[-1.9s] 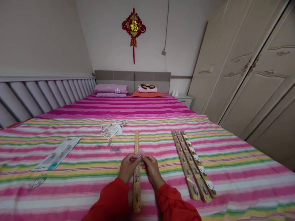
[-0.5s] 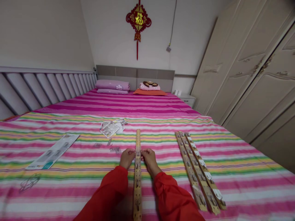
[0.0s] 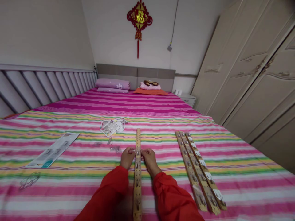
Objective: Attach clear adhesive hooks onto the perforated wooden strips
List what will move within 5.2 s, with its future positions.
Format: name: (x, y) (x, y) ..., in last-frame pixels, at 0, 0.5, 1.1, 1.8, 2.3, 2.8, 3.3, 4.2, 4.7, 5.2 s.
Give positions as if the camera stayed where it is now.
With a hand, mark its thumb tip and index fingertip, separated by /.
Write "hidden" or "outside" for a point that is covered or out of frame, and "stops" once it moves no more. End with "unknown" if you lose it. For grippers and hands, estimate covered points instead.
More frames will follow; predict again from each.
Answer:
perforated wooden strip: (138, 168) (138, 168) (138, 168) (138, 174) (139, 177) stops
clear adhesive hook: (138, 153) (138, 153) (138, 153) (139, 164) stops
clear adhesive hook: (98, 144) (98, 144) (98, 144) (98, 144) (98, 144) (94, 143) (114, 156) (138, 177) (139, 171) (136, 167)
left hand: (137, 151)/(136, 149) (138, 152)/(139, 148) (138, 151)/(138, 151) (138, 162)/(139, 168) (111, 147)/(112, 148) (97, 143)/(99, 143) (112, 160)/(112, 155) (132, 177)/(136, 175) (137, 170)/(137, 165) (133, 163)/(129, 157)
right hand: (141, 150)/(142, 151) (140, 150)/(138, 147) (141, 148)/(139, 153) (140, 159)/(139, 168) (144, 161)/(141, 167) (146, 160)/(143, 167) (147, 160)/(145, 165) (141, 172)/(141, 170) (140, 173)/(142, 171) (139, 172)/(140, 171)

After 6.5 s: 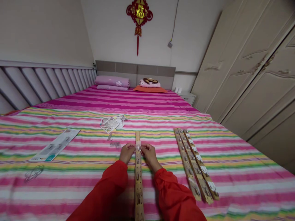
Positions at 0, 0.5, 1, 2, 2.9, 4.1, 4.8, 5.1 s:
clear adhesive hook: (138, 147) (138, 148) (138, 147) (138, 148) (140, 153) stops
clear adhesive hook: (118, 144) (118, 144) (118, 144) (118, 144) (119, 146) (132, 168) (140, 162) (142, 149)
left hand: (137, 147)/(135, 147) (137, 147)/(135, 148) (137, 147)/(135, 148) (135, 147)/(136, 143) (120, 144)/(121, 145) (132, 163)/(132, 160) (140, 159)/(136, 151) (142, 151)/(139, 149)
right hand: (140, 147)/(140, 146) (140, 148)/(140, 146) (140, 148)/(140, 147) (141, 147)/(140, 142) (143, 148)/(142, 147) (146, 165)/(145, 164) (143, 163)/(144, 160) (144, 149)/(146, 148)

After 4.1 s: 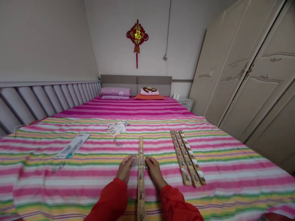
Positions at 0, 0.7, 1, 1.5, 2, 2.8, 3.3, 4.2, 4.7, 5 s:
clear adhesive hook: (134, 160) (140, 154) (142, 145) (141, 140) (143, 136) (142, 138) (141, 142) (141, 144) stops
left hand: (134, 155)/(134, 155) (140, 151)/(137, 147) (142, 147)/(139, 145) (141, 141)/(139, 141) (140, 136)/(140, 135) (141, 137)/(140, 137) (141, 141)/(139, 141) (141, 142)/(140, 142) (141, 144)/(141, 141) (141, 144)/(142, 142)
right hand: (146, 158)/(145, 158) (142, 154)/(144, 154) (144, 145)/(146, 145) (143, 142)/(143, 141) (147, 136)/(147, 135) (144, 139)/(144, 139) (143, 141)/(144, 142) (143, 143)/(144, 143) (143, 143)/(143, 142) (143, 144)/(140, 141)

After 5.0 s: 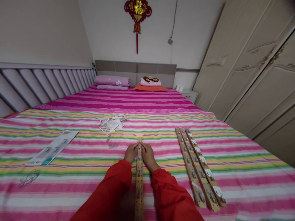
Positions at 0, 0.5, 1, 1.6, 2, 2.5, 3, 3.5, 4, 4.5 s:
perforated wooden strip: (139, 176) (139, 176) (139, 169) stops
clear adhesive hook: (112, 145) (112, 145) (109, 145) (117, 142) (134, 140) (143, 145) (147, 142) (146, 141) (140, 138) (140, 135)
left hand: (140, 146)/(142, 143) (140, 147)/(140, 141) (111, 145)/(110, 143) (120, 141)/(119, 142) (134, 139)/(132, 139) (144, 142)/(141, 142) (148, 142)/(146, 144) (145, 142)/(144, 141) (140, 140)/(137, 140) (139, 136)/(138, 138)
right hand: (142, 146)/(139, 142) (142, 145)/(139, 143) (143, 144)/(142, 144) (145, 143)/(143, 146) (143, 145)/(144, 142) (146, 145)/(145, 146) (148, 143)/(147, 144) (147, 144)/(146, 145) (146, 142)/(145, 142) (142, 136)/(141, 137)

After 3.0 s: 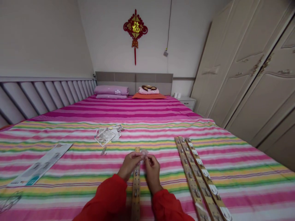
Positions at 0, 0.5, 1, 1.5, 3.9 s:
clear adhesive hook: (144, 154) (143, 154) (137, 150) (137, 146) (138, 151)
left hand: (145, 155)/(143, 156) (142, 155)/(141, 153) (136, 152)/(133, 152) (136, 147)/(135, 149) (134, 151)/(132, 149)
right hand: (146, 156)/(145, 157) (144, 156)/(143, 157) (143, 154)/(143, 154) (139, 147)/(139, 148) (140, 150)/(140, 147)

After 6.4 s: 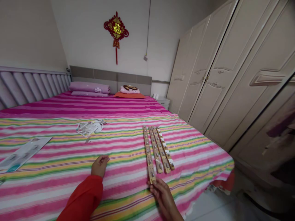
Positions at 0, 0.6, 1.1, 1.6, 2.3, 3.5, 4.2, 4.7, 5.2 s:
perforated wooden strip: (148, 152) (151, 151) (149, 151) (149, 151) (149, 151) (150, 151) (123, 148) (107, 144) (102, 149)
left hand: (108, 158)/(107, 157) (107, 158)/(107, 157) (105, 175)/(105, 174) unknown
right hand: (152, 181)/(151, 179) (157, 180)/(157, 180) (147, 202)/(146, 209) (136, 208)/(139, 174) (134, 178)/(140, 155) (157, 172)/(154, 173) (124, 169)/(124, 161) (109, 160)/(109, 154) (108, 170)/(108, 163)

